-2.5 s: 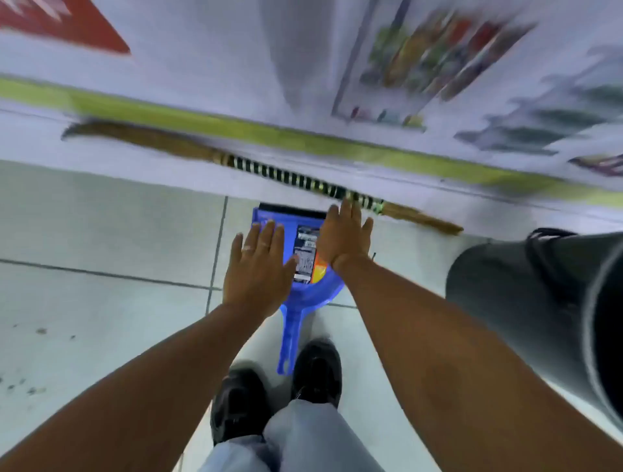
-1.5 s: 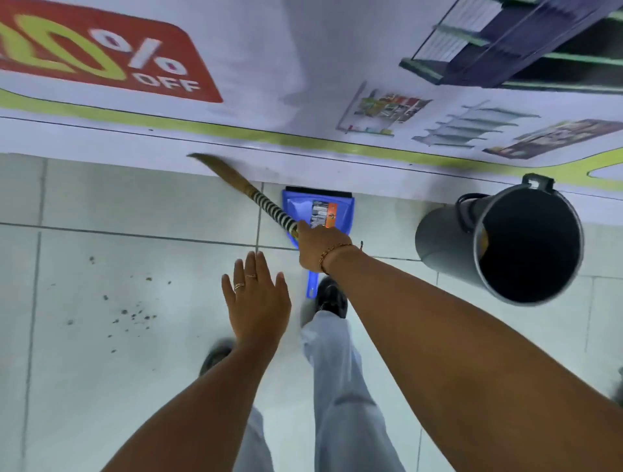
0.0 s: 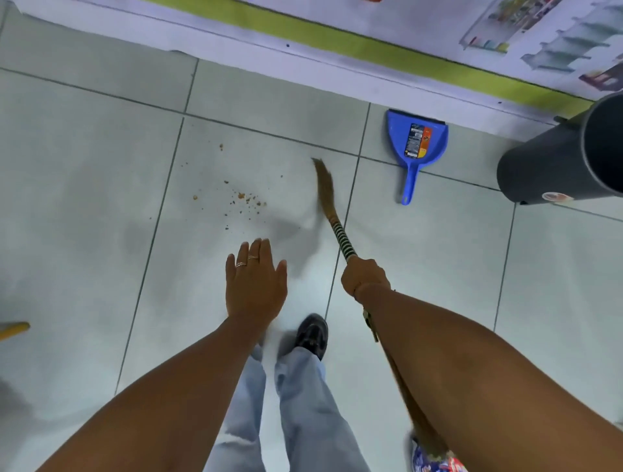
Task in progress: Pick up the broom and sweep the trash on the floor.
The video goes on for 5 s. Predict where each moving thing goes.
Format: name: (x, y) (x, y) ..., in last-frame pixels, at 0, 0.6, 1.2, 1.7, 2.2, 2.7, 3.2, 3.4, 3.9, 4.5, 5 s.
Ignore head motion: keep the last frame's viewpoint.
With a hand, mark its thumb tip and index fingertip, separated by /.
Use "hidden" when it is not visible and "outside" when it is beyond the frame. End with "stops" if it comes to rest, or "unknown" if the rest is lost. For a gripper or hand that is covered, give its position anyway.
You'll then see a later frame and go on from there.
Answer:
straw broom with striped handle: (345, 241) (263, 263) (241, 315) (208, 287) (172, 260) (142, 298) (178, 292) (173, 292) (269, 277) (291, 210) (332, 222)
left hand: (281, 261)/(262, 239) (217, 310)/(202, 290) (173, 322)/(162, 296) (140, 320)/(129, 295) (112, 319)/(105, 298) (99, 336)/(97, 321) (93, 327)/(86, 309) (96, 309)/(90, 290) (222, 278)/(211, 279) (265, 227)/(248, 223) (288, 242)/(268, 247)
right hand: (349, 268)/(351, 262) (273, 298)/(276, 283) (233, 343)/(241, 344) (195, 313)/(205, 315) (166, 314)/(181, 293) (145, 317)/(155, 327) (177, 321)/(188, 325) (183, 325)/(197, 321) (296, 292)/(298, 288) (333, 228)/(322, 223) (362, 226)/(360, 228)

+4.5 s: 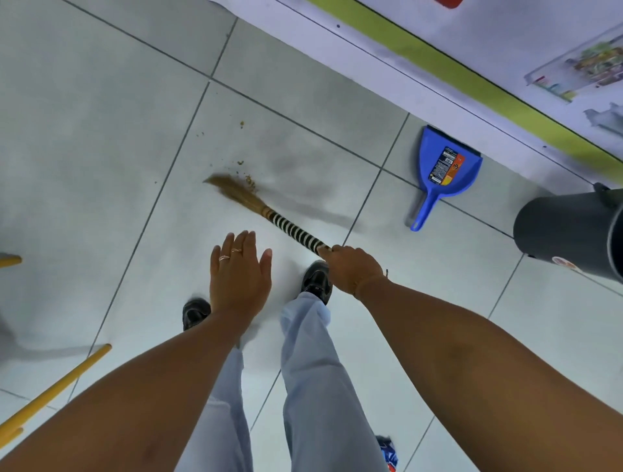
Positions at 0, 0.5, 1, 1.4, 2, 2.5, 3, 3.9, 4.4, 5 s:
straw broom with striped handle: (295, 232) (333, 252) (303, 229) (292, 135) (276, 147) (291, 181) (286, 218) (253, 302) (189, 269) (162, 251)
pile of brown trash crumbs: (247, 180) (247, 180) (247, 180) (247, 180) (247, 180) (247, 180) (247, 180) (247, 180) (247, 180) (210, 165)
left hand: (263, 255)/(248, 243) (282, 278)/(263, 270) (263, 275)/(245, 260) (216, 209)/(204, 194) (191, 171)/(180, 157) (204, 187)/(195, 176) (205, 211)/(198, 199) (153, 287)/(152, 261) (85, 279)/(91, 259) (73, 273)/(77, 254)
right hand: (332, 264)/(323, 251) (362, 266)/(359, 263) (347, 259)/(332, 242) (311, 170)/(313, 153) (308, 164)/(304, 157) (337, 227)/(324, 206) (302, 253)/(303, 239) (242, 329)/(250, 328) (175, 296)/(188, 294) (158, 279)/(170, 274)

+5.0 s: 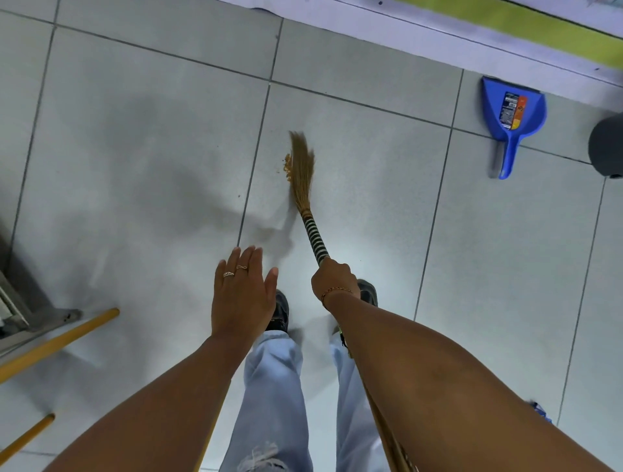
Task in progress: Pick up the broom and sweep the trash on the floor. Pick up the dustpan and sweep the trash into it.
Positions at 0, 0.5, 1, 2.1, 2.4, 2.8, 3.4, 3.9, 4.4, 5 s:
straw broom with striped handle: (316, 241) (343, 247) (306, 258) outside (620, 144) (552, 170) outside (610, 139) (413, 170) (349, 182)
blue plastic dustpan: (512, 116) (512, 116) (512, 116) (512, 116) (512, 116) (512, 112) (555, 108) (520, 79) (299, 160) (265, 220)
left hand: (272, 271)/(255, 257) (276, 275)/(258, 262) (273, 282)/(254, 265) (607, 120)/(580, 116) (592, 129)/(571, 120) (523, 161)/(502, 142) (565, 161)/(541, 153) (534, 159)/(506, 150) (295, 237)/(277, 221) (262, 270)/(250, 258)
right hand: (326, 270)/(326, 265) (351, 300)/(351, 282) (307, 292)/(309, 288) outside outside (553, 192)/(548, 197) outside (612, 180)/(602, 176) (423, 196)/(424, 181) (354, 189)/(361, 186)

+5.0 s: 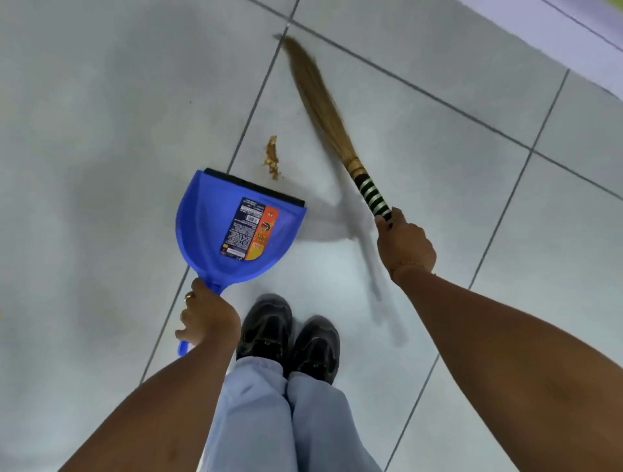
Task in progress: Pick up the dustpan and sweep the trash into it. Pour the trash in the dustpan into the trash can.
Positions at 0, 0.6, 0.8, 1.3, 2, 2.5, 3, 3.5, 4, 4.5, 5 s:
straw broom with striped handle: (376, 200) (377, 252) (381, 232) (362, 275) (368, 214) (357, 258) (535, 289) hidden hidden outside outside
blue plastic dustpan: (235, 232) (225, 219) (226, 221) (209, 236) (204, 226) (202, 211) (259, 73) hidden hidden outside outside
pile of brown trash crumbs: (273, 158) (215, 213) (183, 232) (183, 232) (183, 232) (183, 232) (213, 70) hidden hidden outside hidden
left hand: (212, 312)/(200, 286) (203, 292)/(181, 262) (201, 300)/(185, 273) (186, 311)/(162, 275) (179, 305)/(155, 271) (181, 288)/(156, 251) (201, 263)/(164, 211) unknown
right hand: (382, 215)/(393, 211) (387, 270)/(397, 255) (392, 252)/(402, 249) (374, 285)/(387, 275) (377, 238)/(389, 239) (376, 275)/(387, 262) (532, 338)/(519, 321) unknown

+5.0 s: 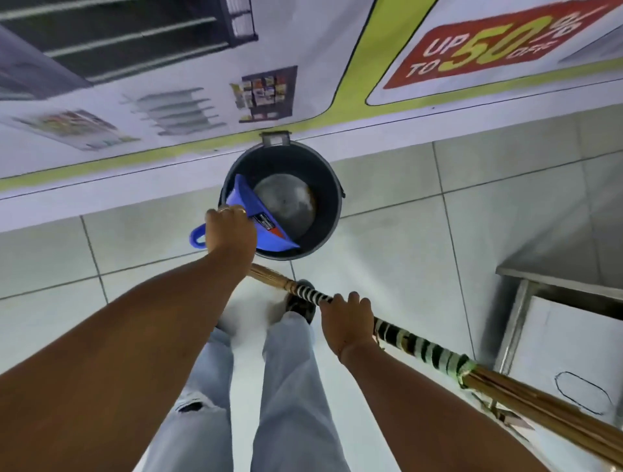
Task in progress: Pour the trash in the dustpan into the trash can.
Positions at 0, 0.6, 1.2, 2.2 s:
straw broom with striped handle: (313, 296) (268, 288) (93, 315) (58, 215)
blue plastic dustpan: (257, 220) (265, 206) (21, 243) (46, 263)
left hand: (238, 224)/(236, 213) (224, 251)/(216, 222) outside (42, 324)/(35, 314)
right hand: (332, 304)/(329, 301) (303, 318)/(289, 291) (109, 340)/(122, 307) (100, 227)/(104, 219)

